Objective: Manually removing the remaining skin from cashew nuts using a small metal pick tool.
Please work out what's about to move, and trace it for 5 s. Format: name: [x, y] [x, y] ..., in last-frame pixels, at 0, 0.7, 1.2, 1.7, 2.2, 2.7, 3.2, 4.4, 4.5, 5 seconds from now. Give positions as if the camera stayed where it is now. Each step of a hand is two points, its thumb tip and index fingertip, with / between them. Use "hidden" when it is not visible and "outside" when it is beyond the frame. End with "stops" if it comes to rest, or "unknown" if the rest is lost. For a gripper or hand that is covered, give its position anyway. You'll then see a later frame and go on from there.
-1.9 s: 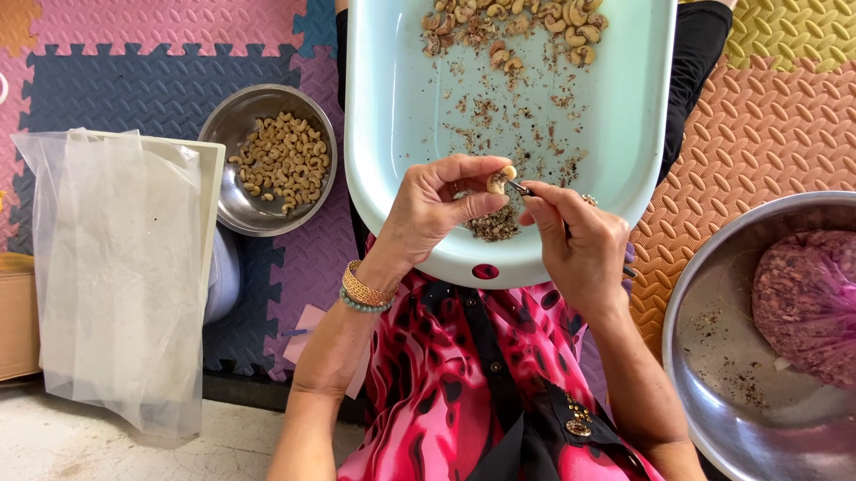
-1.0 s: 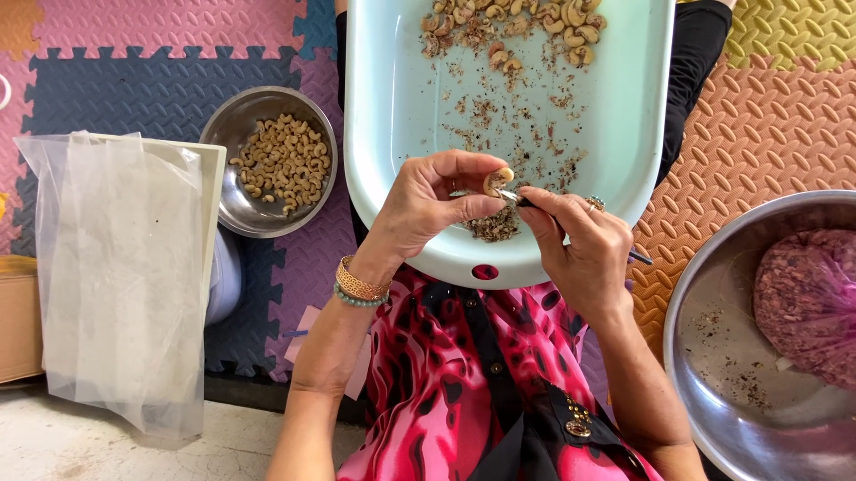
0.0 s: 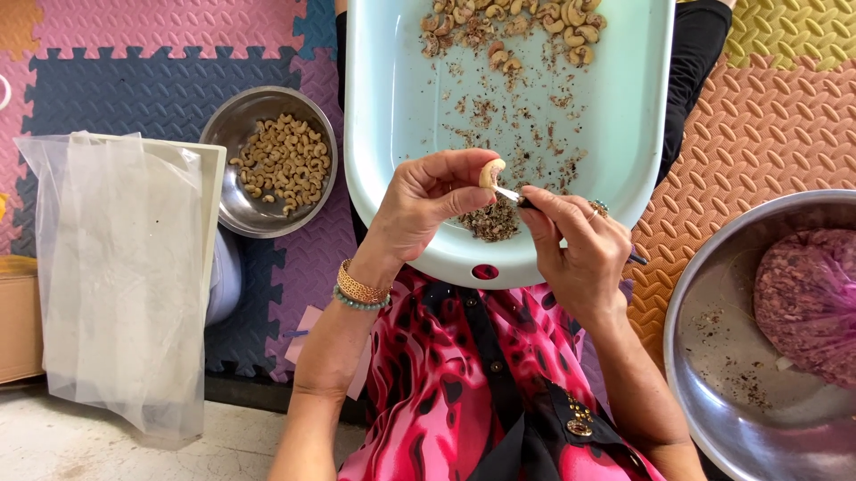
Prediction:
single cashew nut: [491, 172] [493, 173] [496, 195] [490, 177] [490, 176] [492, 183] [489, 176] [483, 178] [483, 178] [492, 187]
left hand: [485, 195]/[487, 156] [488, 193]/[490, 162] [491, 214]/[491, 183] [477, 191]/[481, 168] [485, 193]/[484, 168] [487, 199]/[487, 176] [497, 200]/[484, 174] [491, 198]/[478, 175] [494, 196]/[480, 175] [495, 207]/[485, 187]
right hand: [532, 202]/[529, 191] [527, 200]/[526, 189] [528, 186]/[527, 173] [520, 202]/[517, 191] [520, 198]/[520, 184] [532, 184]/[533, 171] [522, 202]/[518, 191] [516, 199]/[516, 188] [515, 199]/[514, 188] [520, 181]/[515, 168]

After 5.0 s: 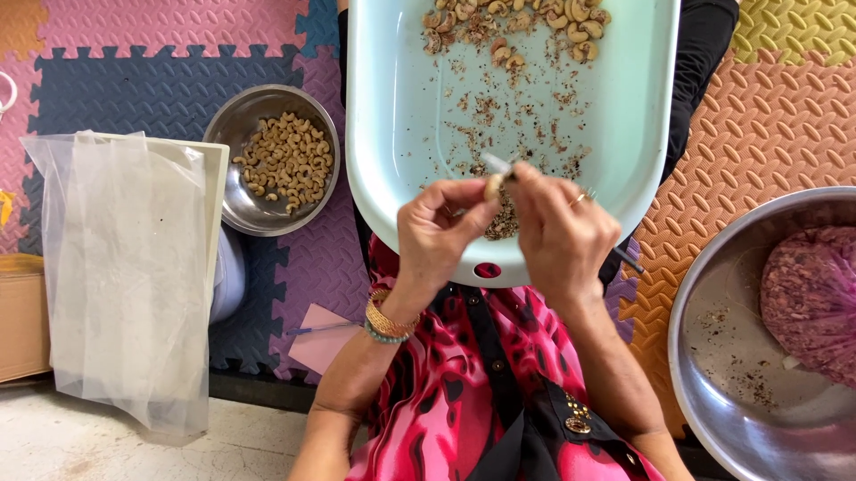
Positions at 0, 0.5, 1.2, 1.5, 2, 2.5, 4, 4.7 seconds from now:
small metal pick knife with dark handle: [562, 212] [559, 226] [564, 219] [562, 224] [564, 223] [566, 218] [561, 227] [574, 238]
left hand: [497, 206]/[487, 186] [487, 193]/[477, 171] [483, 193]/[479, 170] [477, 190]/[480, 169] [480, 192]/[479, 167] [475, 192]/[477, 167] [486, 196]/[490, 165] [491, 219]/[492, 175]
right hand: [522, 179]/[517, 167] [516, 198]/[516, 190] [525, 191]/[522, 179] [519, 198]/[518, 187] [520, 194]/[520, 183] [530, 190]/[529, 178] [525, 201]/[518, 191] [531, 221]/[528, 210]

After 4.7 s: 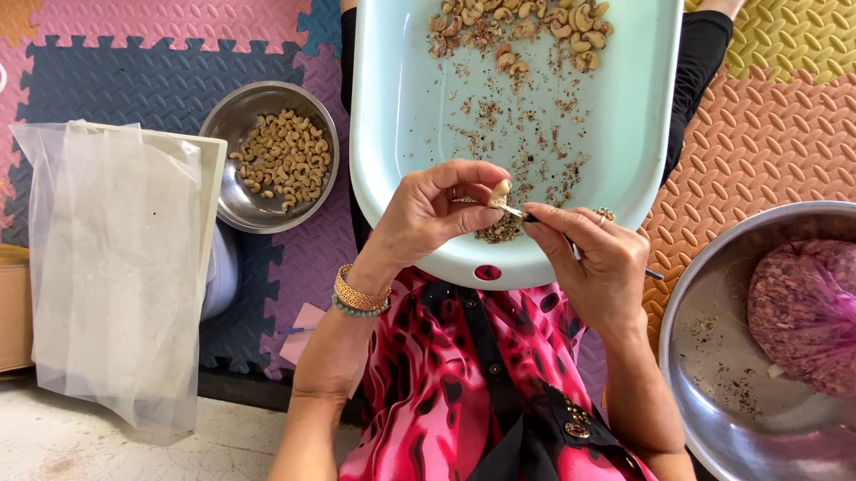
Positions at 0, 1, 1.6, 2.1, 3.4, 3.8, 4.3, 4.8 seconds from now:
left hand: [496, 219]/[498, 175] [493, 221]/[498, 183] [490, 214]/[493, 179] [487, 213]/[498, 182] [501, 207]/[513, 169] [495, 206]/[506, 170] [489, 202]/[508, 171] [492, 211]/[500, 172]

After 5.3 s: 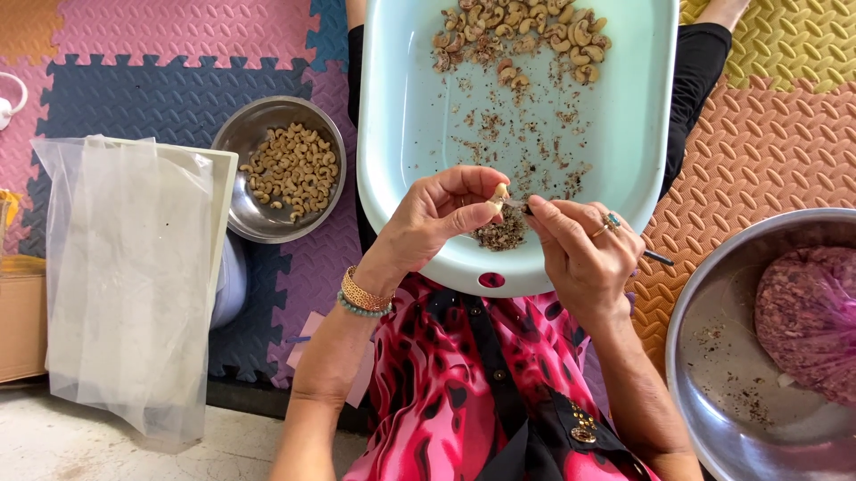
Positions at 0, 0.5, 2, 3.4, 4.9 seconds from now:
single cashew nut: [499, 196] [497, 193] [497, 192] [492, 181] [490, 180]
small metal pick knife with dark handle: [586, 231] [575, 236] [573, 230] [558, 233] [558, 235]
left hand: [490, 210]/[498, 182] [490, 208]/[497, 172] [490, 206]/[493, 173] [484, 197]/[483, 163] [484, 198]/[479, 165]
right hand: [536, 208]/[533, 200] [538, 216]/[535, 206] [531, 208]/[531, 196] [520, 211]/[521, 201] [519, 211]/[517, 203]

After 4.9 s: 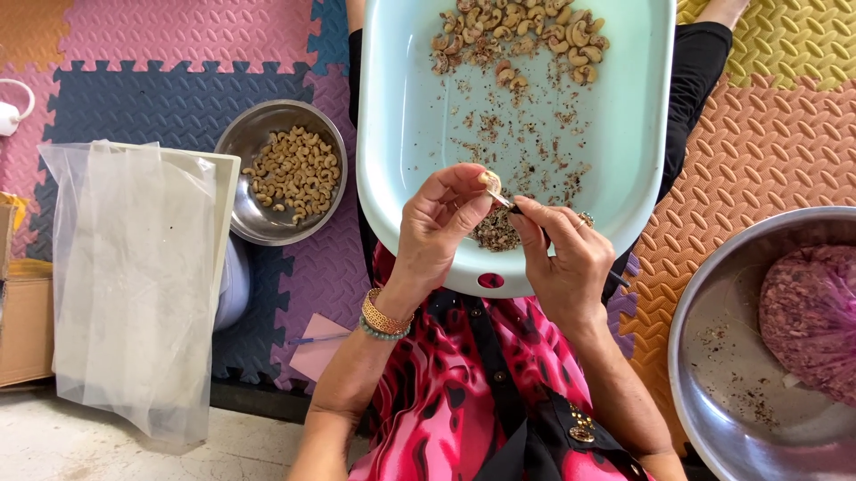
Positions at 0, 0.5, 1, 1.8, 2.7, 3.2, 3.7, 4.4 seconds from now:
single cashew nut: [490, 182] [489, 188] [479, 196] [483, 192] [492, 202] [488, 191] [484, 196] [502, 208]
small metal pick knife with dark handle: [558, 237] [561, 232] [561, 234] [558, 239] [568, 221] [568, 236] [570, 236] [562, 228]
left hand: [484, 200]/[479, 167] [482, 201]/[476, 173] [470, 208]/[468, 182] [481, 207]/[479, 180] [484, 213]/[483, 189] [475, 199]/[480, 177] [471, 202]/[478, 180] [487, 216]/[494, 193]
right hand: [519, 212]/[517, 204] [517, 209]/[517, 198] [512, 211]/[510, 202] [516, 210]/[515, 200] [530, 195]/[530, 184] [523, 215]/[523, 205] [525, 214]/[518, 204] [521, 208]/[515, 197]

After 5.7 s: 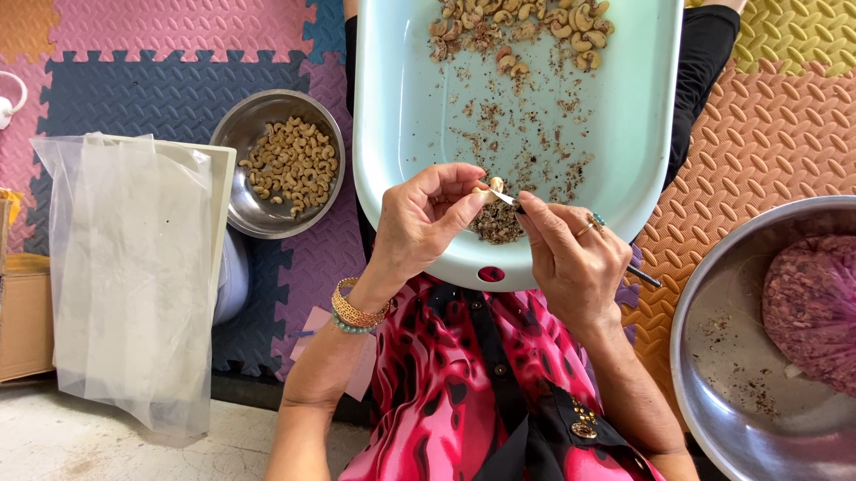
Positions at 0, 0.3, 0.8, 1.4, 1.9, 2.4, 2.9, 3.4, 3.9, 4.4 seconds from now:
single cashew nut: [491, 190] [492, 192] [501, 202] [501, 198] [509, 211] [508, 205] [501, 200] [500, 203] stops
small metal pick knife with dark handle: [572, 237] [572, 236] [566, 220] [580, 233] [584, 230] [576, 229] [584, 238] stops
left hand: [483, 200]/[479, 174] [483, 204]/[482, 176] [491, 213]/[465, 134] [486, 205]/[496, 186] [493, 217]/[502, 200] [491, 212]/[501, 193] [481, 203]/[493, 186] stops

